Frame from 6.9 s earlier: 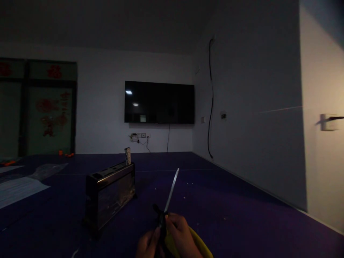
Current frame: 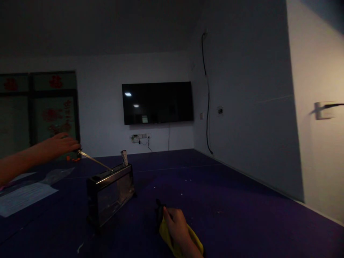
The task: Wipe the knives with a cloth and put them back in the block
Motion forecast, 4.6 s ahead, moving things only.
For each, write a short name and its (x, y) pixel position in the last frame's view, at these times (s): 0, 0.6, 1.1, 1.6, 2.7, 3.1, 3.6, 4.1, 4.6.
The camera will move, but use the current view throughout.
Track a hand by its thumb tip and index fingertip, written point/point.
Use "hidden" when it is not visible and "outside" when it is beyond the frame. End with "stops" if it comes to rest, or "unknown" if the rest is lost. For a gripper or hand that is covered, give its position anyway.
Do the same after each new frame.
black-handled knife: hidden (114, 143) (112, 156) (112, 163) (112, 163) (123, 157) (149, 154) (177, 146) (205, 155)
yellow cloth: (173, 235) (170, 229) (172, 230) (172, 231) (169, 228) (166, 231) (159, 229) stops
black and clear knife block: (111, 195) (111, 195) (111, 195) (111, 195) (112, 193) (115, 185) (149, 187) (182, 175) (210, 184)
right hand: (163, 207)/(166, 224) (160, 212)/(163, 230) (159, 215)/(160, 231) (158, 219)/(159, 234) (148, 248)/(147, 239) (154, 226)/(150, 219) (164, 177)/(172, 155) (187, 164)/(201, 155) (209, 172)/(228, 170)

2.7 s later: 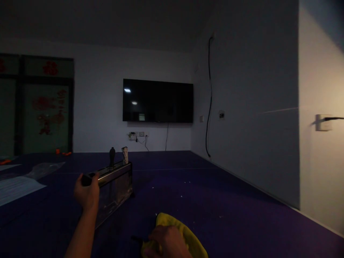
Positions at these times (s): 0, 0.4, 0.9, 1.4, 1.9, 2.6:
black-handled knife: (112, 159) (124, 154) (154, 152) (181, 146) (209, 158) (208, 158)
black and clear knife block: (110, 192) (114, 184) (153, 188) (185, 177) (212, 188) (212, 188)
left hand: (97, 173)/(82, 175) (104, 167)/(91, 162) (129, 162)/(126, 156) (133, 158)/(135, 157) (130, 160)/(129, 161) (120, 161)/(131, 158)
right hand: (149, 254)/(147, 244) (156, 230)/(151, 222) (171, 178)/(177, 156) (193, 166)/(207, 157) (213, 176)/(233, 174) (207, 175)/(238, 177)

